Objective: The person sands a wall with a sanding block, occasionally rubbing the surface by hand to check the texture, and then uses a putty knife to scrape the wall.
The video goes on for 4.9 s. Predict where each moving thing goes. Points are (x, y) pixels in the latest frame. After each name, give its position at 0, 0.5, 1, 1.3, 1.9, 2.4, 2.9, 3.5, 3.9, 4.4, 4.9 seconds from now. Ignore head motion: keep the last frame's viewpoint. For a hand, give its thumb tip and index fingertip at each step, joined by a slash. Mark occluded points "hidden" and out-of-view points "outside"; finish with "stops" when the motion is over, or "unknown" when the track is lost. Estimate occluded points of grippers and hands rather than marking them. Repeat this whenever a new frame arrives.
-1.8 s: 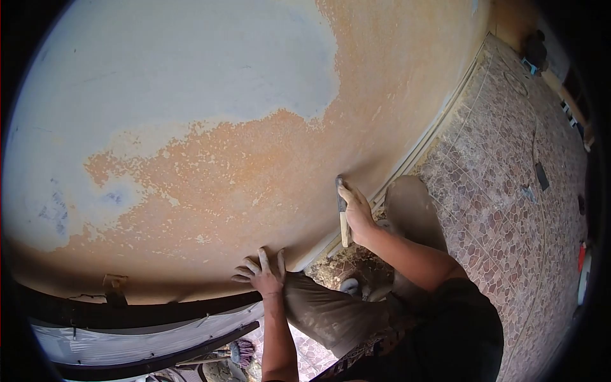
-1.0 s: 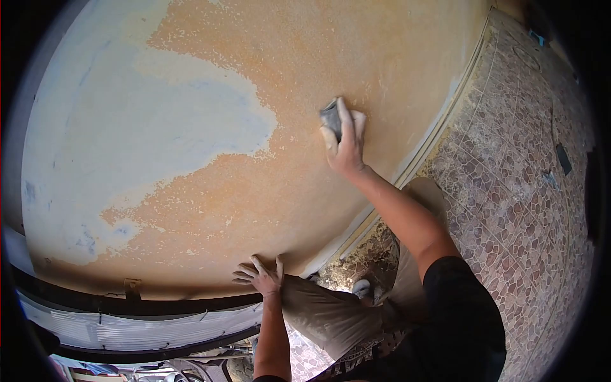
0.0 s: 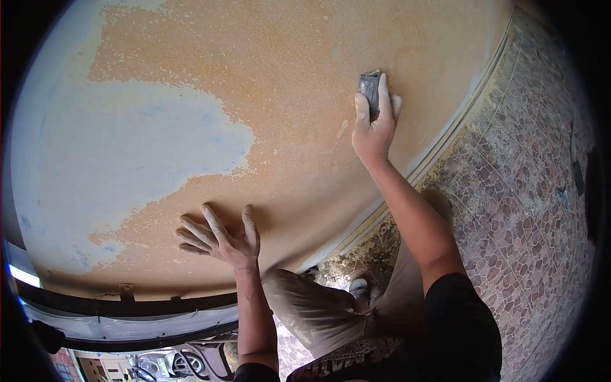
wooden sanding block wrapped in dark sandpaper: (370, 94) (367, 134) (326, 164) (343, 122) (299, 206) (312, 192) (318, 162) (349, 138) (364, 130) (317, 178) (318, 174)
left hand: (244, 208)/(202, 204) (267, 210)/(211, 200) (253, 221)/(179, 225) (261, 221)/(183, 223) (270, 223)/(201, 211) (265, 237)/(201, 221) (255, 240)/(191, 232) (264, 239)/(204, 226) (268, 237)/(204, 225) (272, 235)/(210, 222) (277, 232)/(214, 219)
right hand: (352, 97)/(379, 77) (351, 138)/(374, 117) (314, 176)/(327, 148) (327, 128)/(352, 103) (301, 208)/(291, 199) (307, 197)/(302, 184) (312, 169)/(319, 149) (330, 145)/(354, 120) (345, 135)/(368, 114) (309, 190)/(315, 164) (319, 175)/(331, 148)

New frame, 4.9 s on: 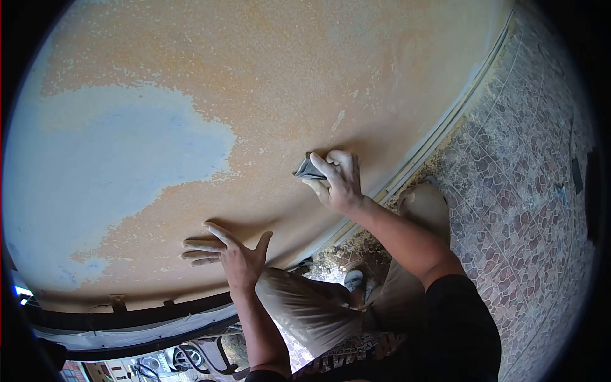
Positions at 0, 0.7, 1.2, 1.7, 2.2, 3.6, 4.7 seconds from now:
wooden sanding block wrapped in dark sandpaper: (312, 169) (373, 115) (347, 140) (291, 200) (284, 208) (211, 248) (148, 199)
left hand: (269, 232)/(201, 221) (249, 232)/(179, 228) (252, 229)/(184, 225) (256, 228)/(190, 224) (256, 231)/(195, 221) (210, 255)/(164, 241) (167, 183)/(141, 182)
right hand: (314, 170)/(328, 140) (346, 126)/(371, 105) (330, 146)/(353, 122) (288, 204)/(285, 186) (283, 211)/(276, 198) (293, 198)/(299, 175) (309, 170)/(323, 134)

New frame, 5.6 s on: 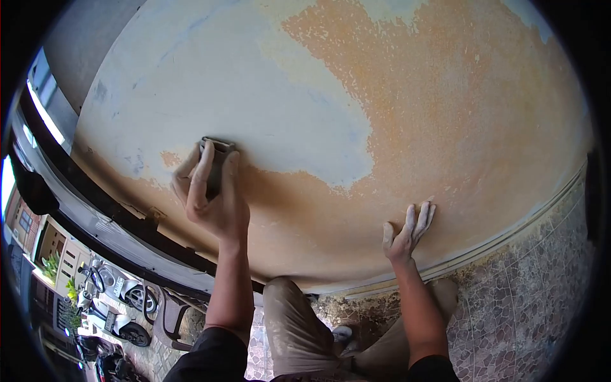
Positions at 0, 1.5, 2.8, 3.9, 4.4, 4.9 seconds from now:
wooden sanding block wrapped in dark sandpaper: (216, 166) (109, 129) (118, 81) (114, 35) (125, 58) (204, 129)
left hand: (233, 157)/(211, 143) (116, 115)/(101, 107) (133, 79)/(122, 58) (133, 31)/(127, 9) (141, 57)/(127, 37) (223, 138)/(226, 108)
right hand: (386, 224)/(412, 204) (376, 204)/(409, 175) (167, 5)/outside outside stops

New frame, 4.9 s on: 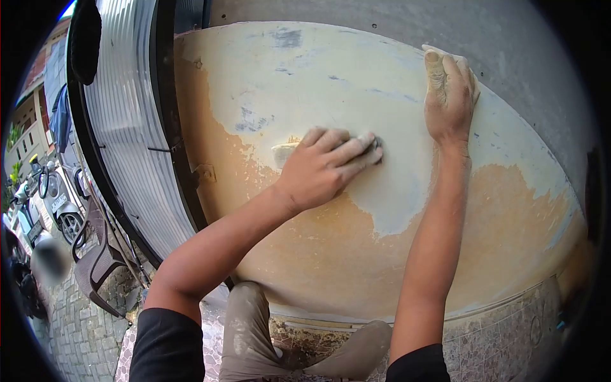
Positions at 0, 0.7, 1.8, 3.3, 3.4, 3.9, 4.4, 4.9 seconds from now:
wooden sanding block wrapped in dark sandpaper: (344, 150) (263, 53) (294, 208) (300, 222) (267, 171) (240, 141) (259, 141) (293, 249)
left hand: (352, 166)/(377, 155) (278, 49)/(272, 28) (302, 215)/(312, 202) (306, 228)/(319, 220) (281, 178)/(276, 163) (260, 149)/(252, 131) (273, 155)/(267, 136) (291, 240)/(288, 218)
right hand: (426, 57)/(424, 53) (428, 59)/(427, 57) (428, 55)/(427, 51) (422, 52)/(429, 50) (422, 57)/(428, 52) (422, 57)/(426, 52) (422, 57)/(427, 53) (415, 76)/(430, 59)

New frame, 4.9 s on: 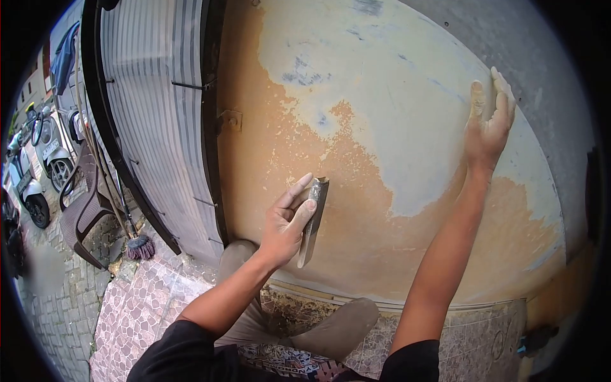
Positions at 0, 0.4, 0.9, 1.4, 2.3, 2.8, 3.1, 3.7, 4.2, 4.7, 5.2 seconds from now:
wooden sanding block wrapped in dark sandpaper: (314, 215) (308, 231) (315, 243) (339, 162) (304, 156) (299, 160) (293, 108) (291, 164) (302, 169) (318, 170) (329, 168)
left hand: (315, 205)/(313, 182) (301, 219)/(294, 190) (304, 237)/(306, 203) outside outside outside outside outside outside outside outside
right hand: (473, 83)/(486, 72) (312, 259)/(325, 230) (319, 254)/(322, 244) (337, 173)/(363, 146) (300, 161)/(310, 151) (298, 160)/(306, 147) (291, 102)/(294, 77) (288, 169)/(297, 156) (299, 167)/(310, 158) (317, 169)/(329, 155) (329, 177)/(335, 159)

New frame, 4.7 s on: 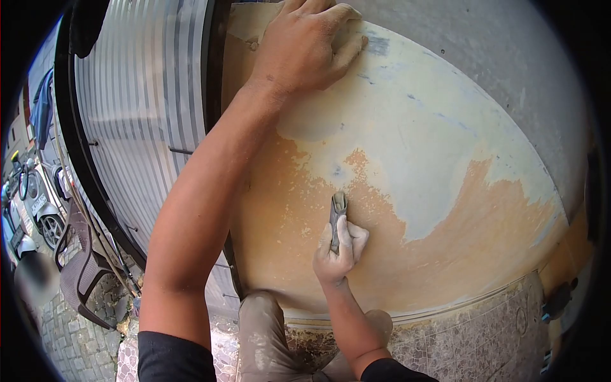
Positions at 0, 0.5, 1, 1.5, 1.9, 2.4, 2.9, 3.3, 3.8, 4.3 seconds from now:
wooden sanding block wrapped in dark sandpaper: (337, 220) (345, 214) (352, 204) (336, 206) (324, 197) (305, 209) (314, 206) (372, 154) (364, 177) (360, 187)
left hand: (358, 34)/(347, 13) (364, 33)/(349, 20) (363, 33)/(345, 18) (359, 28)/(352, 15) (360, 34)/(343, 22) (357, 32)/(343, 19) (349, 24)/(346, 20) (353, 30)/(348, 18) stops
right hand: (333, 218)/(347, 204) (345, 222)/(352, 206) (346, 216)/(359, 195) (332, 217)/(342, 199) (320, 216)/(326, 192) (306, 217)/(308, 196) (312, 218)/(315, 197) (369, 171)/(382, 137) (360, 188)/(375, 160) (358, 200)/(369, 178)

